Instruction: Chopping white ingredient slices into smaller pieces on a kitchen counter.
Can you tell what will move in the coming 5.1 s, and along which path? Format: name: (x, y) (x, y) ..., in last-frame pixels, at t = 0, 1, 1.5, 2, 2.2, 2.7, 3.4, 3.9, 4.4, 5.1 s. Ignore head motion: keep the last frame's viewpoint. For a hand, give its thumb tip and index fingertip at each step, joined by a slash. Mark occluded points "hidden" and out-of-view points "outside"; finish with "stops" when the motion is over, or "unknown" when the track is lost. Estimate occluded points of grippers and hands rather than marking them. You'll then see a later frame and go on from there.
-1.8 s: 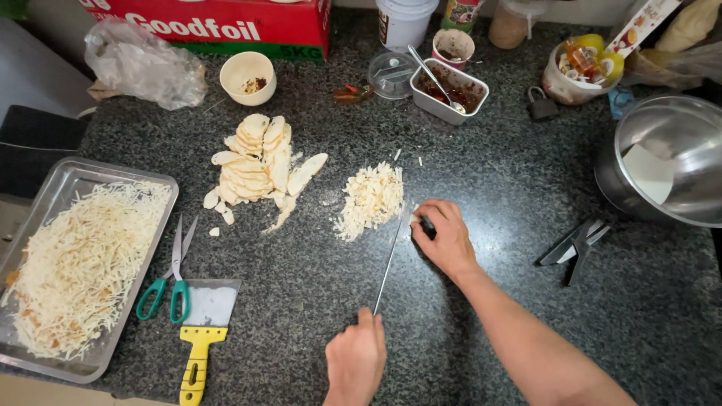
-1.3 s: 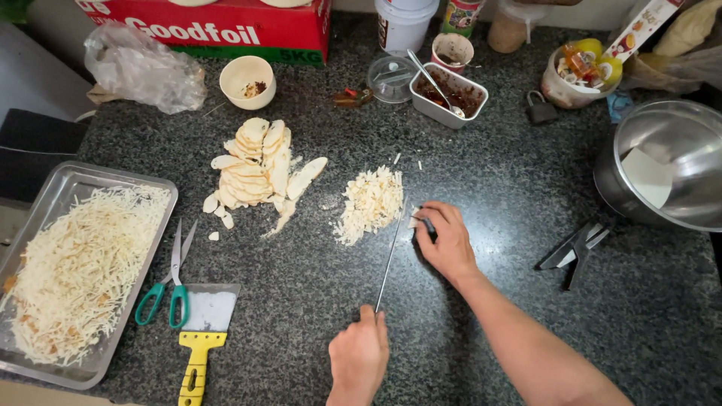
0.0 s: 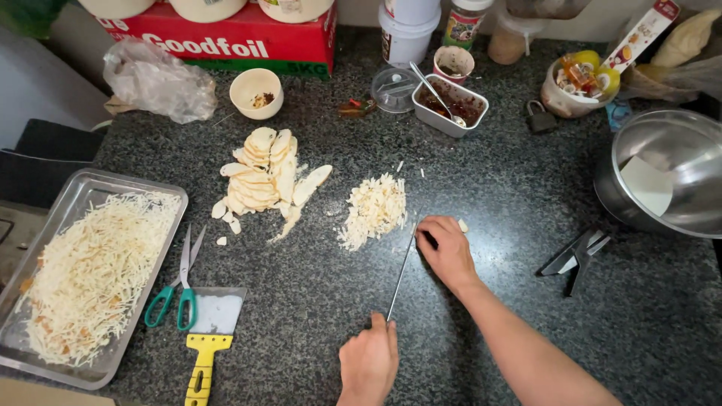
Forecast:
left hand: (390, 327)/(373, 320) (391, 319)/(380, 325) (379, 337)/(369, 341) (390, 329)/(380, 336) (391, 327)/(382, 327) (384, 334)/(374, 337) (390, 336)/(379, 339) (385, 333)/(375, 339) (392, 329)/(381, 336) (386, 334)/(376, 338)

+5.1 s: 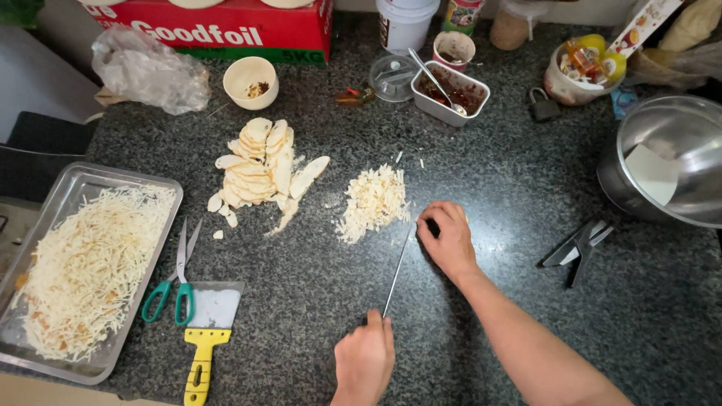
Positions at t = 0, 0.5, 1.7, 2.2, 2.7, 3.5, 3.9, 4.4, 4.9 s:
long kitchen knife: (397, 273) (400, 279) (397, 287) (400, 286) (371, 290) (388, 276) (395, 272) (396, 274) (399, 265)
small white slice: hidden hidden hidden (460, 220) (447, 224) (425, 231) (416, 224) stops
left hand: (385, 324)/(375, 329) (391, 329)/(380, 334) (385, 342)/(374, 345) (386, 334)/(371, 339) (358, 334)/(344, 337) (376, 321)/(364, 329) (385, 318)/(371, 326) (387, 322)/(373, 330) (387, 315)/(375, 321)
right hand: (422, 224)/(423, 220) (422, 225)/(422, 219) (421, 222)/(422, 217) (453, 229)/(461, 210) (459, 251)/(460, 245) (428, 237)/(428, 231) (420, 229)/(419, 221) stops

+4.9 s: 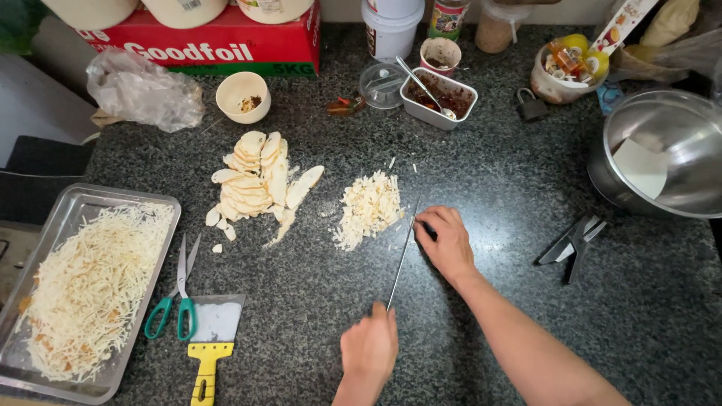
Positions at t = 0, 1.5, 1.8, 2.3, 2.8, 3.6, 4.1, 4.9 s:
long kitchen knife: (400, 265) (394, 285) (389, 282) (398, 276) (398, 278) (399, 276) (398, 277) (395, 288)
left hand: (391, 314)/(379, 321) (384, 338)/(371, 343) (381, 330)/(369, 332) (389, 322)/(376, 324) (390, 325)/(378, 328) (390, 325)/(375, 314) (389, 324)/(375, 322) (383, 341)/(372, 341)

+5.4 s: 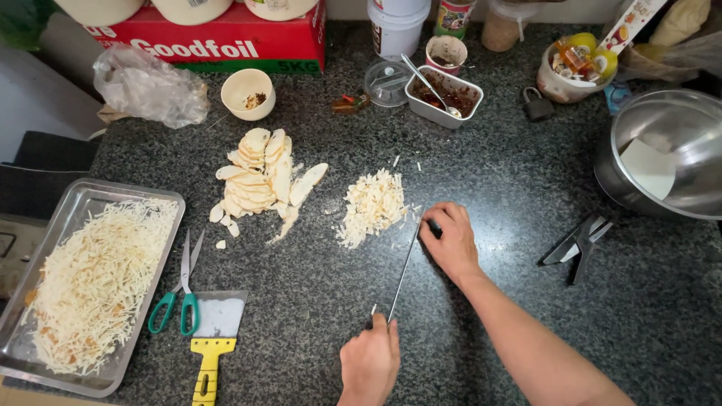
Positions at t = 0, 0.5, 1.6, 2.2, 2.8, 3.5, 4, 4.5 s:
long kitchen knife: (402, 279) (403, 276) (401, 277) (388, 283) (373, 335) (388, 276) (398, 235) (380, 277)
left hand: (391, 327)/(377, 321) (392, 323)/(381, 327) (392, 324)/(381, 329) (376, 337)/(363, 341) (332, 376)/(331, 368) (378, 292)/(376, 291) (387, 268)/(385, 258) (350, 324)/(348, 310)
right hand: (424, 225)/(425, 220) (424, 226)/(424, 219) (425, 226)/(426, 223) (434, 223)/(428, 219) (481, 264)/(483, 249) (482, 264)/(489, 248) (480, 262)/(489, 249) (480, 256)/(488, 241)

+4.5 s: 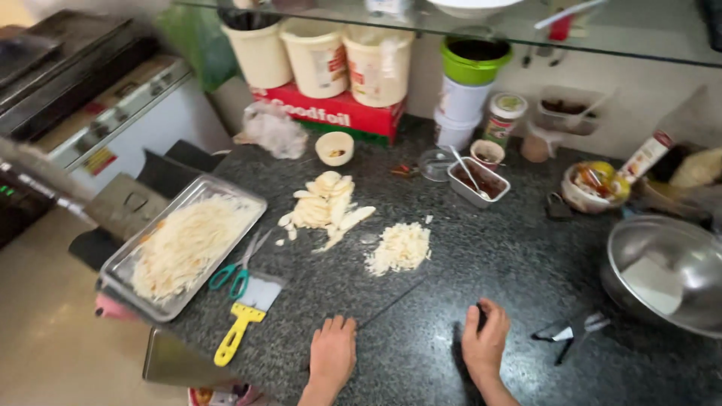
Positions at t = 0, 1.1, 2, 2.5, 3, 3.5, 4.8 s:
long kitchen knife: (386, 308) (254, 227) (279, 232) (398, 286) (404, 301) (414, 300) (414, 303)
small round white slice: hidden (272, 211) (349, 215) (461, 292) (464, 297) (451, 279) (440, 262)
left hand: (351, 338)/(352, 327) (240, 276)/(241, 275) (267, 282)/(261, 273) (368, 324)/(367, 318) (386, 338)/(377, 334) (389, 336)/(378, 333) (393, 339)/(383, 338)
right hand: (472, 314)/(481, 304) (281, 217)/(276, 208) (347, 219)/(352, 214) (467, 299)/(464, 292) (465, 304)/(470, 295) (451, 286)/(454, 281) (441, 267)/(445, 262)

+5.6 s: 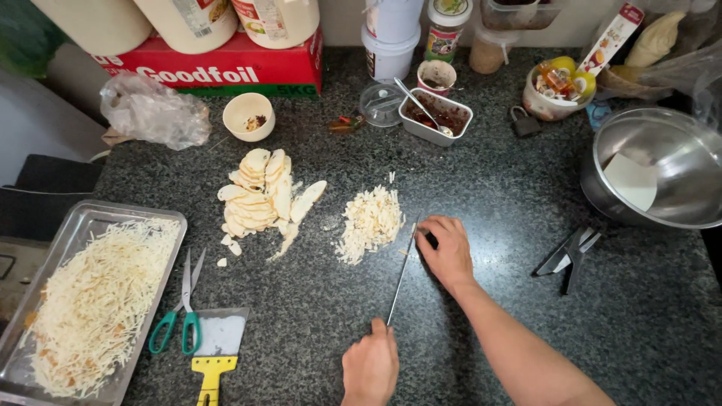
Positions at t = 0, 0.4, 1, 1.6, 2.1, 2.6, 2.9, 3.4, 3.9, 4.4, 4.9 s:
long kitchen knife: (399, 284) (403, 273) (394, 289) (405, 267) (386, 292) (402, 281) (402, 282) (401, 287) stops
left hand: (389, 336)/(379, 337) (392, 326)/(383, 329) (383, 339)/(372, 341) (393, 319)/(385, 321) (376, 347)/(364, 350) (390, 331)/(380, 334) (392, 332)/(381, 335) (392, 339)/(381, 340) (389, 335)/(379, 338) (391, 336)/(380, 338) (387, 346)/(378, 347)

